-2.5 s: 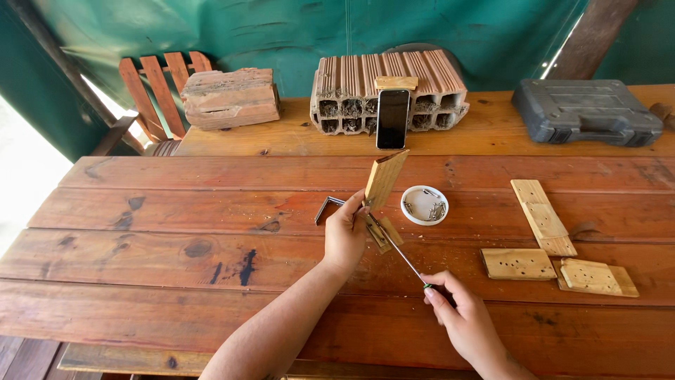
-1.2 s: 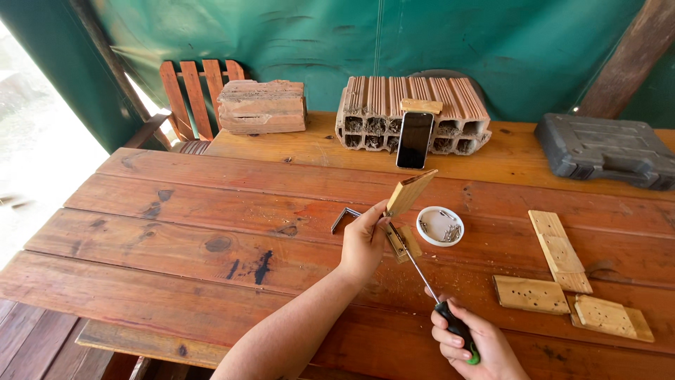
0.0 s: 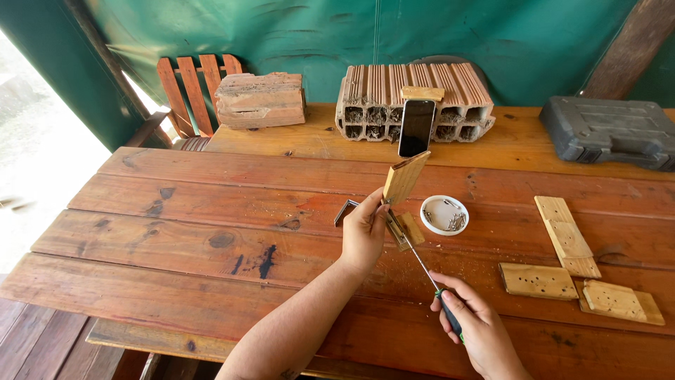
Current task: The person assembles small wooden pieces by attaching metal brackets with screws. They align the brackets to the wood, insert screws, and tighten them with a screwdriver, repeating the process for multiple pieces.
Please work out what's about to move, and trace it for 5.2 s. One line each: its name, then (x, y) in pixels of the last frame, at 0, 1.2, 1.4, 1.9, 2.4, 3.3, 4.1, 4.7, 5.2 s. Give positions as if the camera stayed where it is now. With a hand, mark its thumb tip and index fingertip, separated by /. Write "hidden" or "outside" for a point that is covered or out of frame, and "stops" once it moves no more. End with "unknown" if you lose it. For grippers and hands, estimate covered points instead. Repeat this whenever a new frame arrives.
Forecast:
L-shaped wood and bracket assembly: (401, 193) (426, 215) (446, 226) (446, 259) (359, 276) (237, 205) (243, 195) (276, 193) (276, 193)
black and green screwdriver: (439, 292) (457, 279) stops
long drilled wooden plank: (564, 233) (564, 233) (564, 233) (564, 233) (564, 233) (564, 233) (564, 233) (564, 233) (511, 215)
small square wooden block: (571, 240) (571, 240) (571, 240) (571, 240) (571, 240) hidden hidden hidden (519, 224)
left hand: (384, 205)/(391, 186) (411, 230)/(414, 215) (423, 239)/(421, 228) (426, 275)/(428, 274) (361, 295)/(364, 297) (294, 283)/(295, 279) (298, 281)/(304, 284) (399, 278)/(404, 283) (438, 262)/(440, 270)
right hand: (446, 296)/(430, 274) (435, 296)/(452, 251) (457, 292)/(450, 268) (468, 331)/(454, 307) (409, 333)/(397, 315) (293, 188)/(276, 198) (286, 175)/(272, 176) (515, 228)/(511, 220) (496, 238)/(526, 232)

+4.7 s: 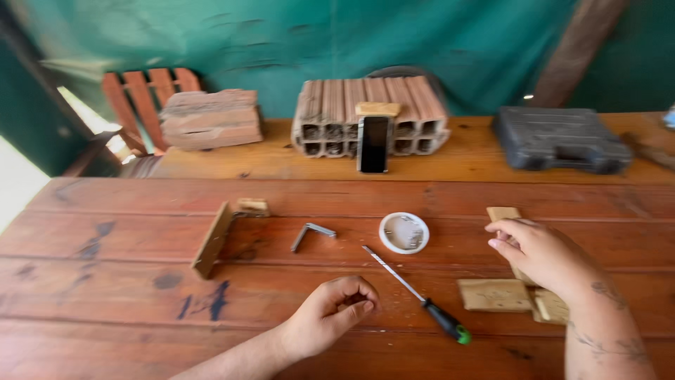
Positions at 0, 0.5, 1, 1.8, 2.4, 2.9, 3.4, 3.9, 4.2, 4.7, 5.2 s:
long drilled wooden plank: (504, 215) (491, 226) (502, 230) (504, 236) stops
small square wooden block: hidden (500, 236) (466, 243) (398, 258) (305, 186) (328, 192) (368, 240) (388, 243) (385, 235) (390, 243) (388, 244)
metal L-bracket: (308, 228) (308, 228) (308, 228) (308, 228) (331, 213) (356, 238) (420, 274) (404, 278) (400, 269) stops
left hand: (370, 303)/(376, 309) (415, 280)/(418, 288) (410, 250)/(417, 253) (401, 276)/(412, 267) (298, 181)/(319, 172) (326, 187)/(336, 175) (373, 235)/(380, 233) (376, 251)/(394, 223) (389, 239)/(395, 241) (404, 262)/(396, 251) (409, 263)/(401, 255)
right hand: (495, 242)/(491, 232) (478, 250)/(509, 242) (507, 255)/(517, 229) (413, 268)/(384, 237) (342, 218)/(352, 220) (368, 227)/(364, 222) (427, 248)/(420, 255) (411, 252)/(408, 255) (408, 252)/(407, 247) (403, 252)/(405, 249) (404, 253)/(403, 252)

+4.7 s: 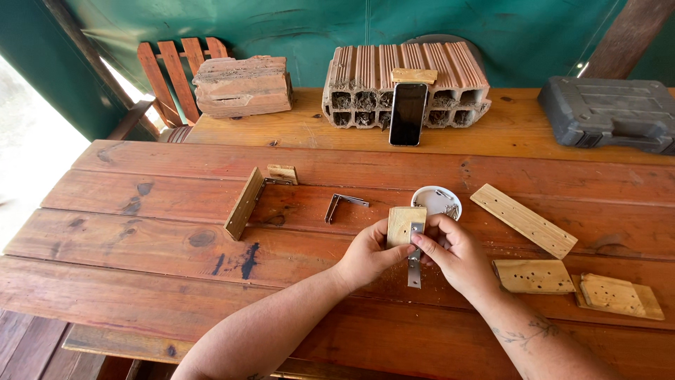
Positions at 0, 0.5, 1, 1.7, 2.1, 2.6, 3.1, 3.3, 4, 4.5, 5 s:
small square wooden block: (405, 227) (403, 229) (402, 230) (401, 232) (398, 229) (394, 224) (396, 226) (394, 224) stops
metal L-bracket: (416, 255) (415, 258) (414, 257) (414, 260) (411, 256) (409, 250) (409, 252) (407, 249) stops
small metal screw: hidden hidden hidden hidden hidden hidden (435, 201) (442, 211) (406, 254) stops
left hand: (416, 247)/(408, 236) (422, 247)/(414, 240) (418, 247)/(413, 238) (418, 249)/(413, 241) (415, 244)/(409, 240) (412, 238)/(408, 235) (415, 239)/(412, 234) (413, 236)/(409, 230) (404, 229)/(398, 228) stops
right hand: (415, 236)/(417, 234) (416, 238)/(414, 237) (419, 235)/(414, 236) (416, 238)/(411, 241) (459, 201)/(453, 195) (424, 205)/(420, 206) (439, 205)/(438, 201) (443, 222)/(441, 213) (414, 258)/(404, 253) (411, 259)/(408, 255) (414, 260)/(410, 258)

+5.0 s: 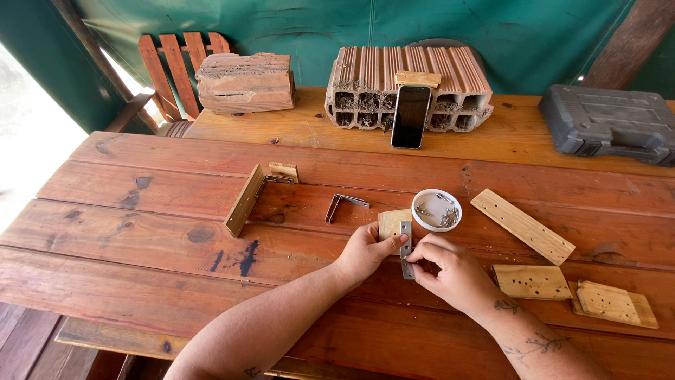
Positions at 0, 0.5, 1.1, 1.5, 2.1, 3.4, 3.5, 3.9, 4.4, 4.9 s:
small square wooden block: (392, 226) (393, 225) (393, 225) (393, 224) (393, 225) (403, 232) stops
metal L-bracket: (407, 250) (407, 251) (407, 251) (407, 250) (407, 250) (412, 266) stops
small metal screw: (406, 261) (407, 260) (407, 261) (408, 261) (408, 260) (416, 240) (415, 240) (415, 238) (417, 240) hidden
left hand: (409, 235)/(403, 236) (410, 235)/(404, 235) (406, 237)/(405, 235) (406, 236)/(405, 234) (406, 236)/(406, 234) (413, 246)/(397, 248) (410, 247)/(394, 249) (406, 244)/(398, 232) (406, 244)/(401, 231) (409, 241)/(408, 226)
right hand: (415, 266)/(411, 263) (416, 266)/(412, 264) (416, 266)/(413, 263) (415, 264)/(413, 263) (416, 265)/(414, 263) (421, 242)/(423, 242) (419, 243)/(422, 242) (415, 242)/(421, 242) (412, 249)/(420, 240) (419, 240)/(424, 245)

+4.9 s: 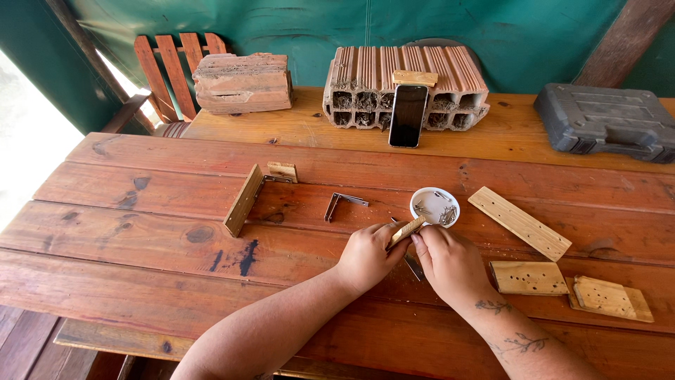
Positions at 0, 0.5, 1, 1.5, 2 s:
left hand: (407, 239)/(406, 224) (403, 240)/(397, 226) stops

